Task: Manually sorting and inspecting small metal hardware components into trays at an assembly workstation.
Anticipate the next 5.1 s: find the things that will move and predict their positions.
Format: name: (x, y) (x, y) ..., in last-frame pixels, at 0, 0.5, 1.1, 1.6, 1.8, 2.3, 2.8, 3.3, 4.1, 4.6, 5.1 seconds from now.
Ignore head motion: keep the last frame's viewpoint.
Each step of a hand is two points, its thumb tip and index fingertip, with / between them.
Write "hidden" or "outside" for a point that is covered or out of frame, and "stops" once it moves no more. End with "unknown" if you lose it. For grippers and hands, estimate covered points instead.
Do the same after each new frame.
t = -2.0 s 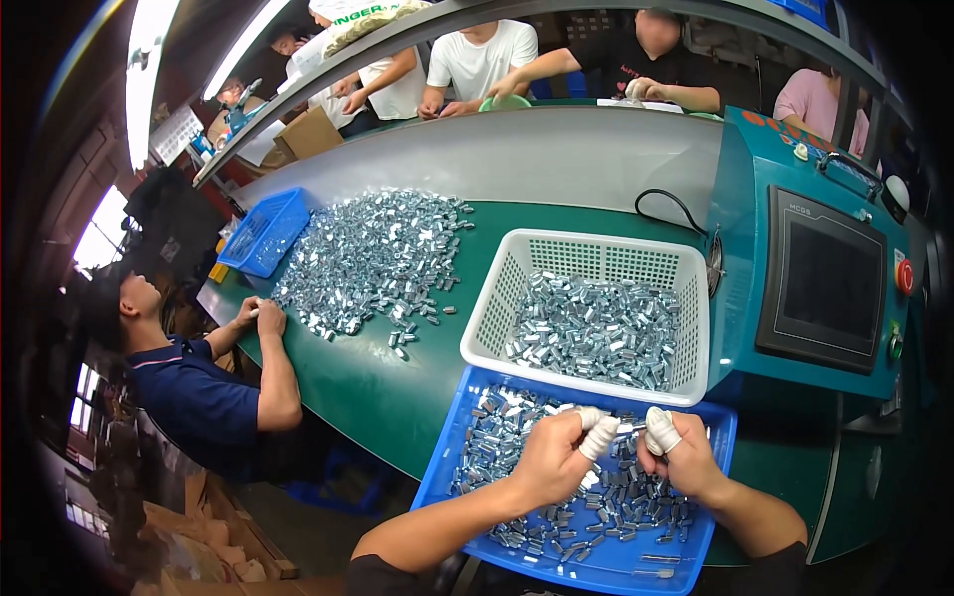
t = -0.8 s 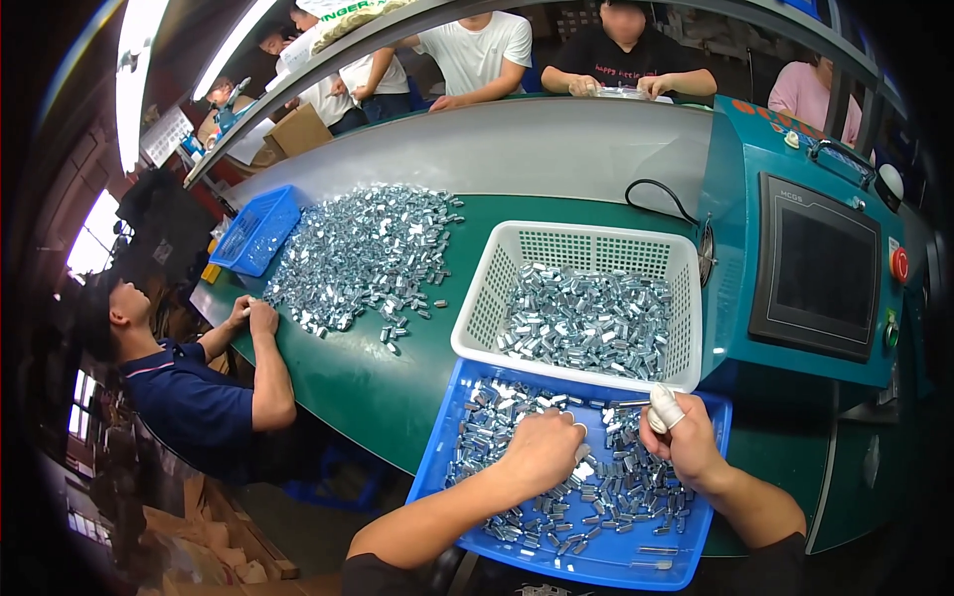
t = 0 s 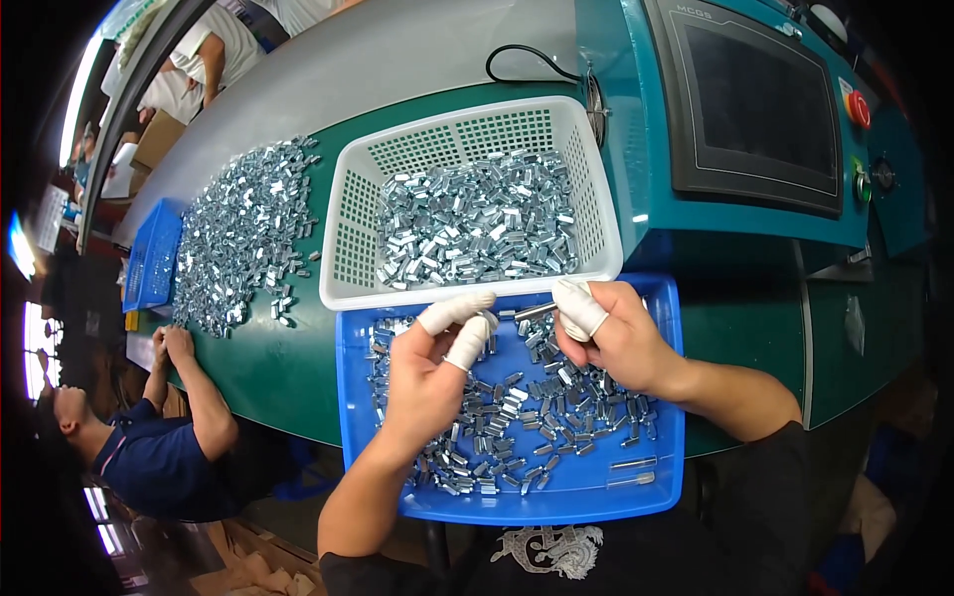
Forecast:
steel gauge pin: (537, 310) (528, 328) (528, 328) (545, 334) (544, 337) (546, 301) (541, 309) (537, 325) (543, 340) (546, 296) (541, 305)
silver hex standoff: (489, 314) (502, 334) (512, 337) (529, 341) (530, 345) hidden hidden hidden hidden hidden hidden
silver hex standoff: hidden hidden hidden hidden hidden hidden hidden (513, 337) (527, 348) (466, 295) hidden
left hand: (487, 329)/(489, 302) (502, 347)/(496, 330) (524, 353)/(510, 326) (534, 349)/(518, 331) (538, 354)/(521, 338) (469, 276)/(458, 254) (504, 344)/(497, 330) (518, 350)/(512, 328) (535, 359)/(525, 336) (485, 304)/(470, 280) (501, 333)/(495, 320)
right hand: (561, 286)/(570, 341) (550, 304)/(567, 364) (546, 303)/(570, 368) (550, 303)/(574, 366) (546, 304)/(542, 372) (569, 271)/(580, 329) (566, 279)/(572, 337) (556, 301)/(572, 354) (543, 309)/(574, 369) (566, 272)/(571, 330) (566, 275)/(575, 331)

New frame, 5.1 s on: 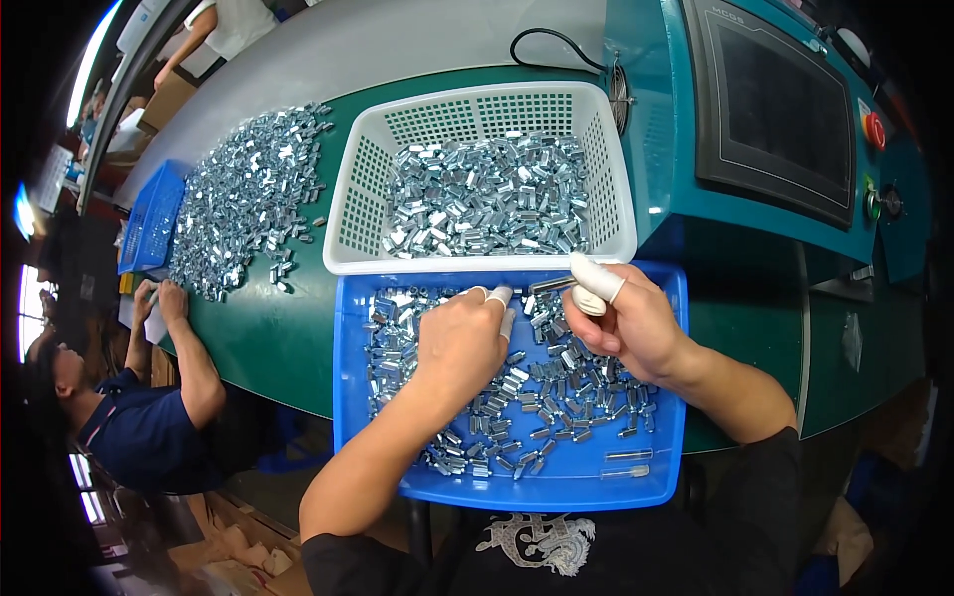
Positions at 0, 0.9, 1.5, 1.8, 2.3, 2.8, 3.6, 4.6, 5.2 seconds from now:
steel gauge pin: (553, 285) (547, 293) (548, 307) (552, 312) (551, 300) (564, 319) (560, 280) (560, 307) (558, 304)
silver hex standoff: hidden (519, 304) (528, 318) (539, 315) (531, 305) (548, 325) hidden hidden hidden
left hand: (507, 313)/(502, 300) (520, 319)/(515, 300) (527, 328)/(526, 310) (533, 329)/(534, 312) (528, 317)/(521, 305) (555, 331)/(546, 305) (488, 326)/(480, 313) (542, 334)/(542, 316) (533, 309)/(533, 326)
right hand: (581, 257)/(585, 314) (573, 268)/(576, 324) (566, 278)/(582, 345) (562, 285)/(583, 353) (569, 269)/(586, 347) (562, 289)/(567, 348) (590, 252)/(587, 310) (568, 289)/(588, 352) (576, 278)/(585, 343)

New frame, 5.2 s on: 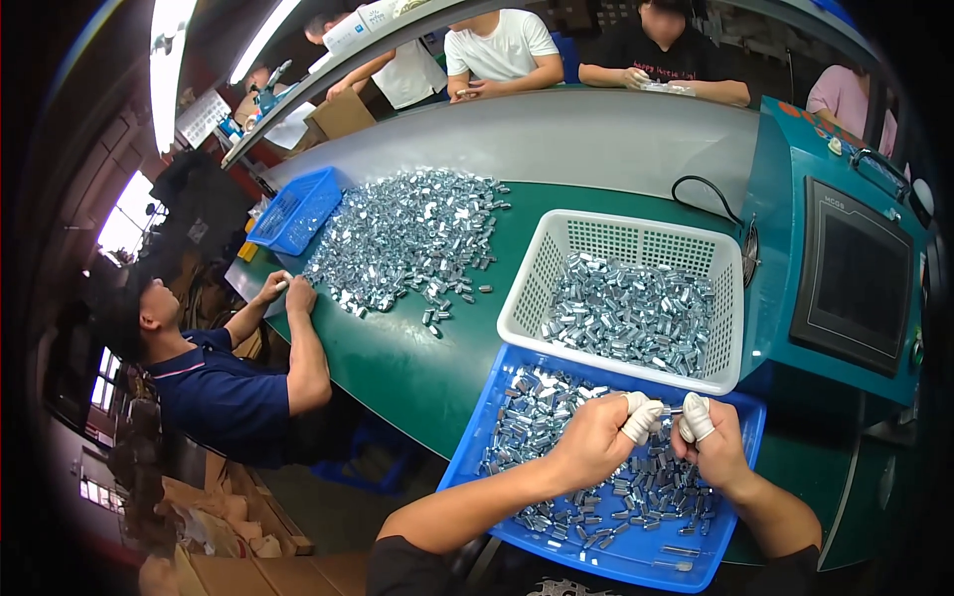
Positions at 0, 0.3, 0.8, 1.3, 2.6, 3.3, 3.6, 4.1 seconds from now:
steel gauge pin: (674, 411) (670, 408) (681, 395) (685, 406) (687, 388) (689, 396) (687, 402) (683, 405)
silver hex standoff: (660, 413) (655, 411) (674, 394) (680, 406) hidden hidden hidden hidden
left hand: (656, 411)/(649, 425) (655, 421)/(661, 401) (676, 406)/(686, 385) (680, 413)/(692, 391) (620, 425)/(624, 415) (664, 399)/(665, 387) (670, 411)/(666, 397) (664, 415)/(665, 401)
right hand: (693, 394)/(683, 446) (691, 387)/(682, 442) (694, 379)/(665, 405) (693, 382)/(651, 408) (714, 368)/(702, 421) (711, 380)/(693, 421) (709, 390)/(687, 422) (697, 388)/(681, 430)

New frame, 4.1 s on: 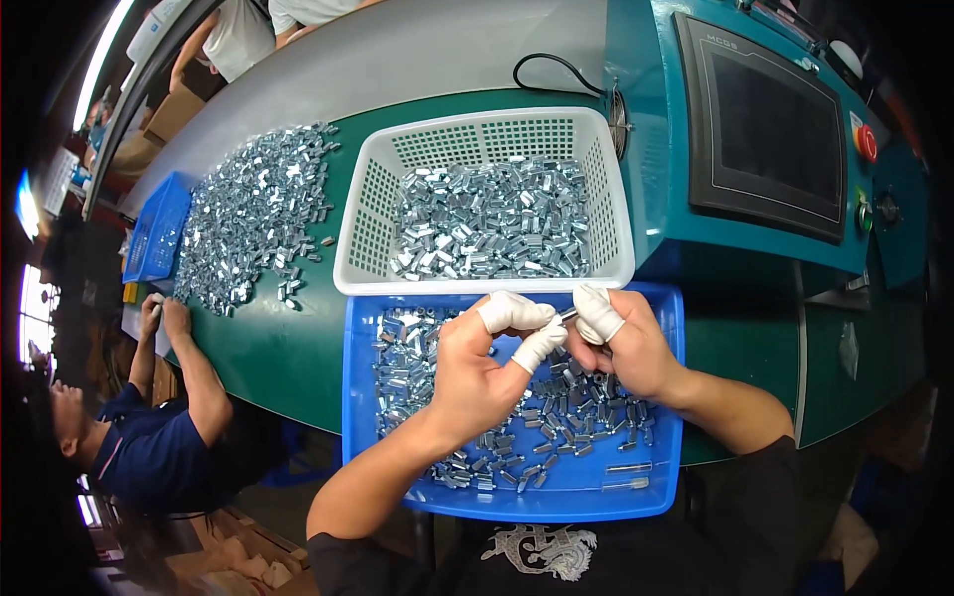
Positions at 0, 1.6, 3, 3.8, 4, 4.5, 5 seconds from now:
steel gauge pin: (569, 314) (618, 247) (608, 286) (595, 288) (583, 285) (587, 296) (575, 306)
heap of silver hex standoffs: hidden (471, 366) (488, 361) (489, 372) (480, 370) (488, 376) (503, 368)
left hand: (550, 332)/(545, 315) (613, 409)/(619, 371) (548, 445)/(566, 419) (556, 441)/(573, 422) (560, 387)/(571, 366) (479, 471)/(449, 459) (543, 433)/(522, 419)
right hand: (582, 291)/(577, 344) (650, 228)/(623, 266) (639, 259)/(621, 307) (625, 265)/(612, 320) (617, 263)/(603, 316) (620, 271)/(605, 330) (612, 281)/(595, 337)

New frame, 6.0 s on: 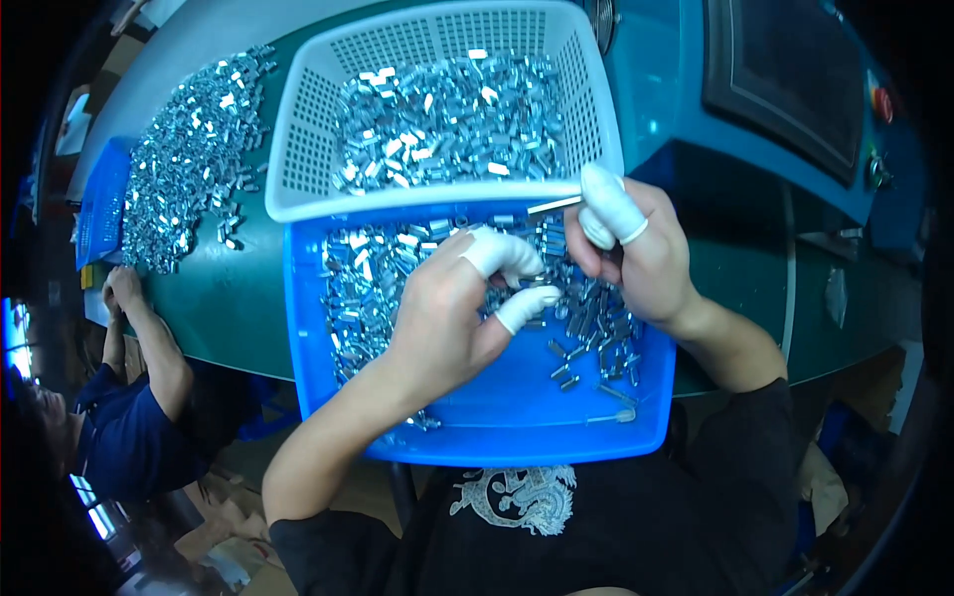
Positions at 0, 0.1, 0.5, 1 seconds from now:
steel gauge pin: (556, 204) (556, 205) (510, 204) (506, 240)
silver hex standoff: (538, 280) (525, 264) (470, 217) (484, 249)
left hand: (547, 305)/(531, 277) (518, 279)/(503, 258) (444, 240)/(456, 197) (482, 273)/(478, 244)
right hand: (599, 165)/(588, 248) (601, 167)/(588, 248) (555, 180)/(541, 235) (533, 206)/(542, 272)

